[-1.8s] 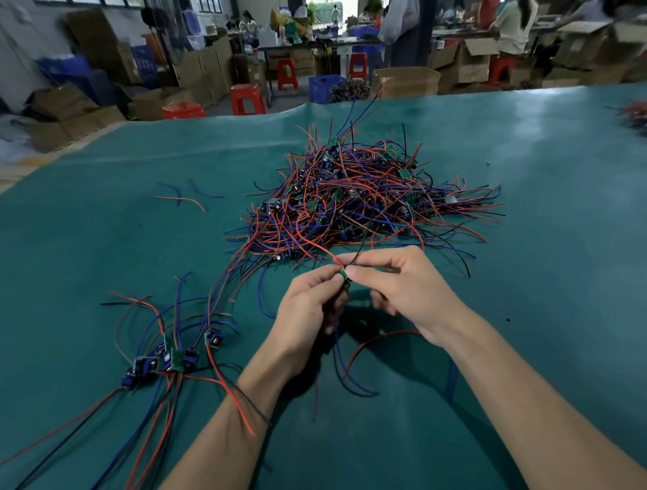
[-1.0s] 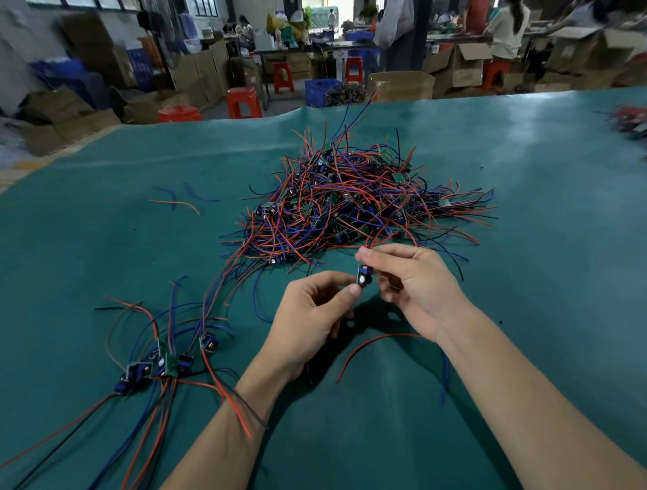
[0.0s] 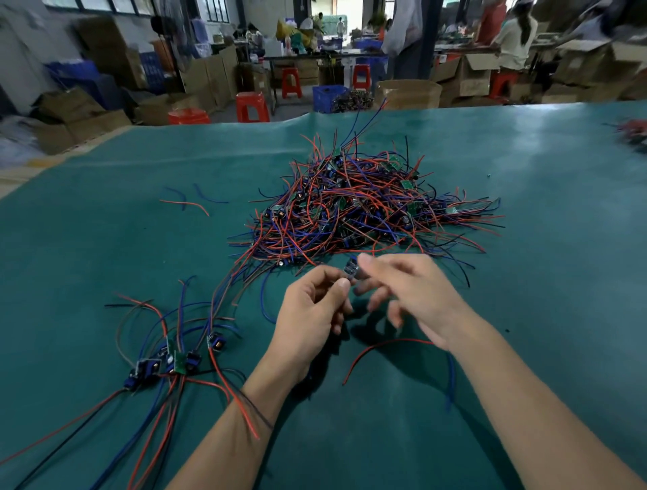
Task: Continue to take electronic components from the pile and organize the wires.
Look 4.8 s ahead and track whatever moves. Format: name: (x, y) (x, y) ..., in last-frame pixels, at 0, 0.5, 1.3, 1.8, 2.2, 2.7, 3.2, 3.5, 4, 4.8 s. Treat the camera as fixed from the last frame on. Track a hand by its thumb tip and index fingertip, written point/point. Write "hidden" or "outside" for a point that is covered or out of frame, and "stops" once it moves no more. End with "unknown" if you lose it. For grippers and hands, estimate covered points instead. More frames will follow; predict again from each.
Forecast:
small circuit board with wires: (352, 268) (424, 214) (196, 266) (201, 326) stops
small circuit board with wires: hidden hidden hidden hidden hidden (342, 274) (370, 293) (419, 266) (367, 281) (371, 284)
loose red wire: (380, 343) (380, 343) (380, 343) (380, 343) (380, 343) (380, 343) (392, 380) (386, 388) stops
left hand: (345, 282)/(352, 287) (371, 303)/(375, 317) unknown
right hand: (356, 260)/(358, 283) (417, 218)/(419, 226) (196, 256)/(208, 274) (365, 250)/(363, 238) (379, 247)/(380, 258) (344, 334)/(344, 338) (366, 282)/(364, 277) (424, 266)/(412, 258) (369, 278)/(372, 273) (397, 251)/(395, 249)

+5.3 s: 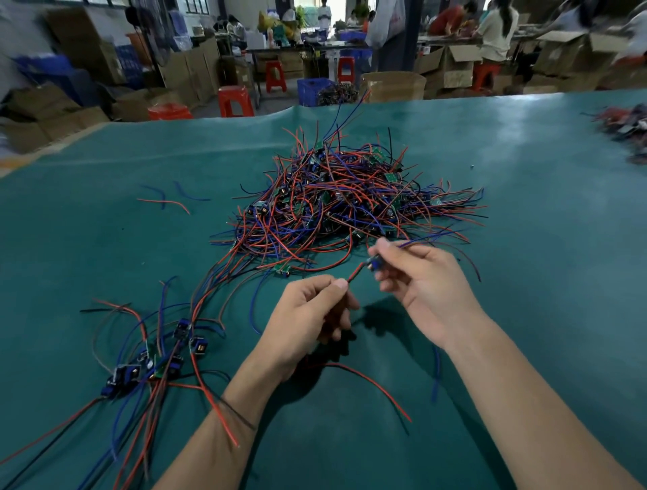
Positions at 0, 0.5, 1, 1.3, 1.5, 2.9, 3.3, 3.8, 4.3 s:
small circuit board with wires: (375, 263) (357, 285) (363, 291) (366, 294) (358, 288) (185, 363) stops
small circuit board with wires: (281, 271) (281, 271) (281, 271) (281, 271) (281, 271) hidden (285, 267) (379, 237) (355, 276)
loose red wire: (374, 383) (354, 394) stops
left hand: (344, 278)/(356, 305) (353, 289)/(358, 305) (351, 293)/(357, 315) (354, 295)/(361, 317) (347, 291)/(356, 309) (342, 303)/(348, 322) (345, 300)/(355, 301) (336, 284)/(332, 256) (341, 278)/(354, 269)
right hand: (379, 246)/(372, 254) (353, 265)/(355, 273) (372, 255)/(382, 271) (439, 221)/(446, 233) (491, 212)/(481, 229) (256, 261)/(265, 269) (351, 259)/(357, 262) (457, 216)/(464, 215) (431, 237)/(429, 236)

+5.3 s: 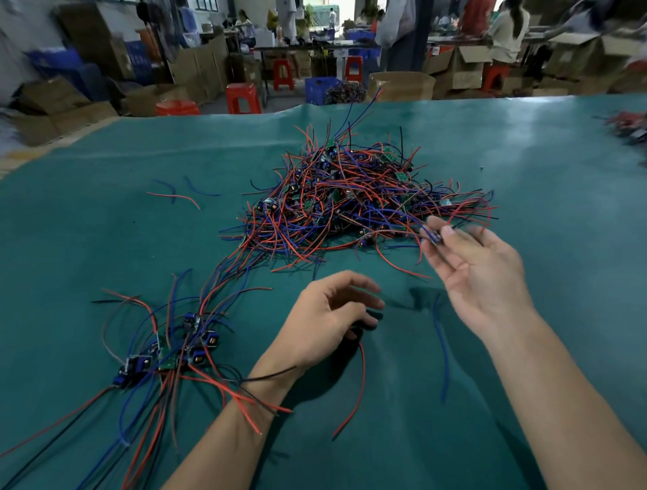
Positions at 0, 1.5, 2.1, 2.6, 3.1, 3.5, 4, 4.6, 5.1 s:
small circuit board with wires: (432, 235) (368, 277) (350, 261) (418, 224) hidden hidden hidden hidden hidden
small circuit board with wires: hidden hidden hidden hidden hidden hidden hidden (399, 252) (355, 272)
left hand: (357, 308)/(377, 296) (362, 285)/(370, 301) (344, 271)/(355, 286) (365, 290)/(374, 307) (346, 287)/(360, 291) (351, 284)/(360, 295) (348, 287)/(360, 291) (348, 275)/(361, 290) (349, 283)/(351, 285)
right hand: (440, 232)/(464, 224) (381, 250)/(385, 260) (368, 252)/(373, 282) (415, 225)/(425, 225) (170, 219)/(214, 256) (349, 249)/(348, 238) (368, 231)/(366, 236) (407, 250)/(394, 240) (363, 274)/(364, 269)

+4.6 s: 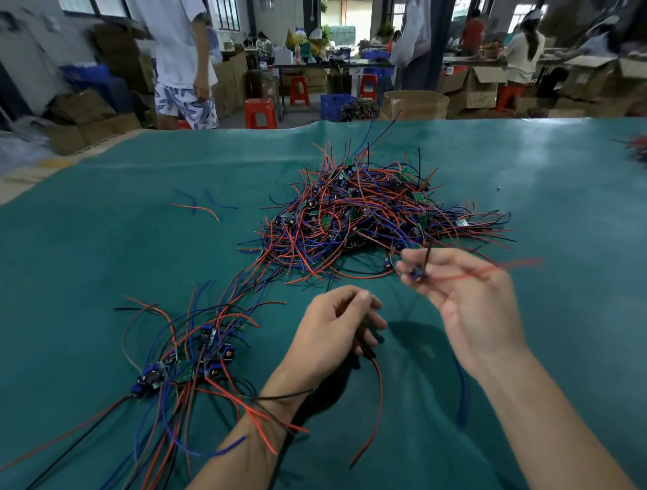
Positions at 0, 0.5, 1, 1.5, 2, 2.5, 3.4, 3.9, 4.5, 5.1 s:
small circuit board with wires: (418, 274) (372, 291) (375, 290) (387, 307) (394, 311) (397, 315) (379, 290) (449, 247) (220, 316) (214, 334)
left hand: (364, 293)/(377, 310) (365, 302)/(367, 304) (370, 305)/(365, 300) (386, 320)/(388, 324) (386, 320)/(385, 329) (390, 326)/(387, 334) (372, 301)/(374, 311) (387, 321)/(386, 333) (371, 322)/(375, 322) (374, 319)/(385, 321)
right hand: (425, 271)/(413, 261) (380, 293)/(382, 289) (384, 274)/(379, 290) (385, 295)/(387, 295) (400, 286)/(400, 290) (414, 282)/(404, 266) (507, 262)/(507, 263) (432, 257)/(443, 249) (238, 257)/(277, 268) (409, 260)/(396, 254)

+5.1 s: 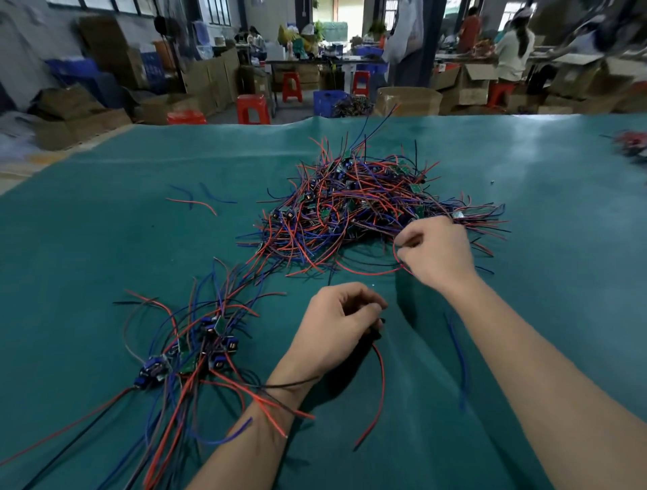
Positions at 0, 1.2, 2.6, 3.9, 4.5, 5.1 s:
small circuit board with wires: (398, 253) (389, 286) (571, 253) (571, 293) stops
small circuit board with wires: hidden hidden hidden (364, 280) (374, 274) (411, 250)
left hand: (374, 309)/(385, 310) (372, 290)/(377, 308) (376, 298)/(384, 312) (364, 286)/(370, 292) (368, 299)/(380, 294) (359, 266)/(381, 289)
right hand: (407, 252)/(395, 246) (384, 267)/(388, 265) (548, 230)/(557, 234) (359, 335)/(364, 337) (378, 278)/(376, 279) (417, 262)/(396, 243)

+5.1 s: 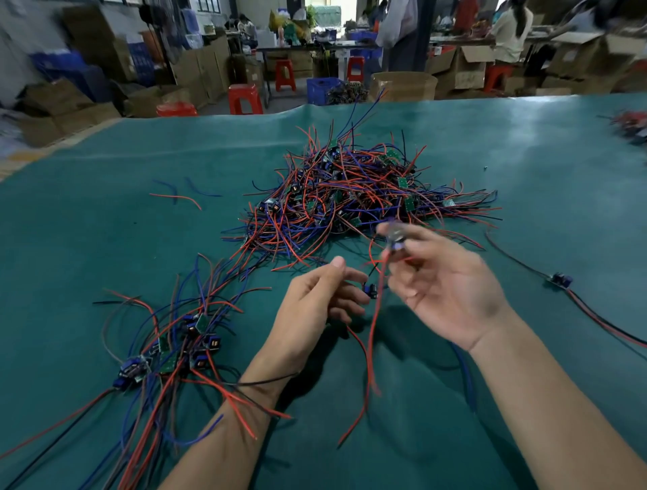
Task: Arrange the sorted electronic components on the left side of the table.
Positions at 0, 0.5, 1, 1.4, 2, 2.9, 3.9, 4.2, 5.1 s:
small circuit board with wires: (396, 240) (365, 268) (365, 277) (373, 284) (360, 267) (202, 243) (187, 334) stops
small circuit board with wires: (371, 291) hidden hidden hidden hidden hidden (346, 273) (352, 272) (369, 269)
left hand: (342, 259)/(366, 281) (353, 280)/(369, 289) (359, 287)/(367, 291) (363, 294)/(371, 307) (350, 280)/(360, 285) (352, 304)/(355, 296) (344, 277)/(352, 277) (347, 273)/(360, 283) (352, 281)/(368, 290)
right hand: (399, 254)/(379, 234) (365, 262)/(366, 262) (365, 263)/(358, 267) (392, 245)/(397, 261) (354, 266)/(360, 284) (203, 204)/(244, 239) (371, 274)/(369, 276) (353, 263)/(351, 263) (375, 252)/(371, 255)

